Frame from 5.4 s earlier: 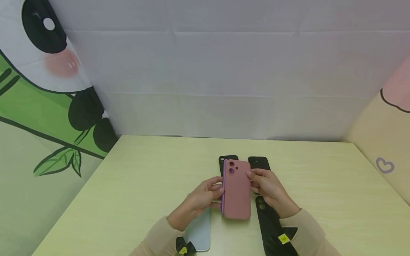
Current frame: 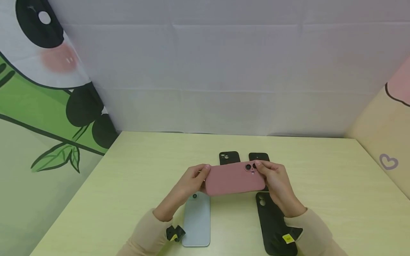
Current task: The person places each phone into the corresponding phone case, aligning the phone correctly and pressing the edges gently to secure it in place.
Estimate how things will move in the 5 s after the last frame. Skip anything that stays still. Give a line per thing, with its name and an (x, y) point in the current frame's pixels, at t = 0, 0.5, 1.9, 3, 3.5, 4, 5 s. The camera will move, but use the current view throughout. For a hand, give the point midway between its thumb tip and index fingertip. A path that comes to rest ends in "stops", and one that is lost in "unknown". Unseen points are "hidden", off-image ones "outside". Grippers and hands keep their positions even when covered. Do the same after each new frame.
pink phone case: (234, 178) (235, 179) (234, 175) (227, 166) (234, 174) (237, 176) (235, 165)
left hand: (208, 170) (208, 168) (206, 165) (201, 165) (209, 181) (219, 187) (222, 181)
right hand: (247, 161) (248, 162) (247, 160) (243, 163) (249, 163) (249, 158) (237, 177)

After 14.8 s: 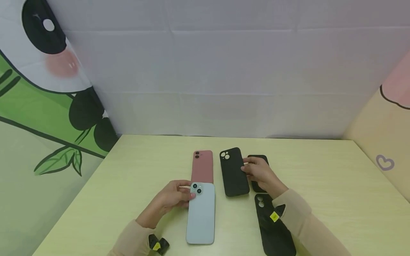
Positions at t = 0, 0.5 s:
light blue phone: (201, 213) (205, 198)
left hand: (189, 189) (191, 177)

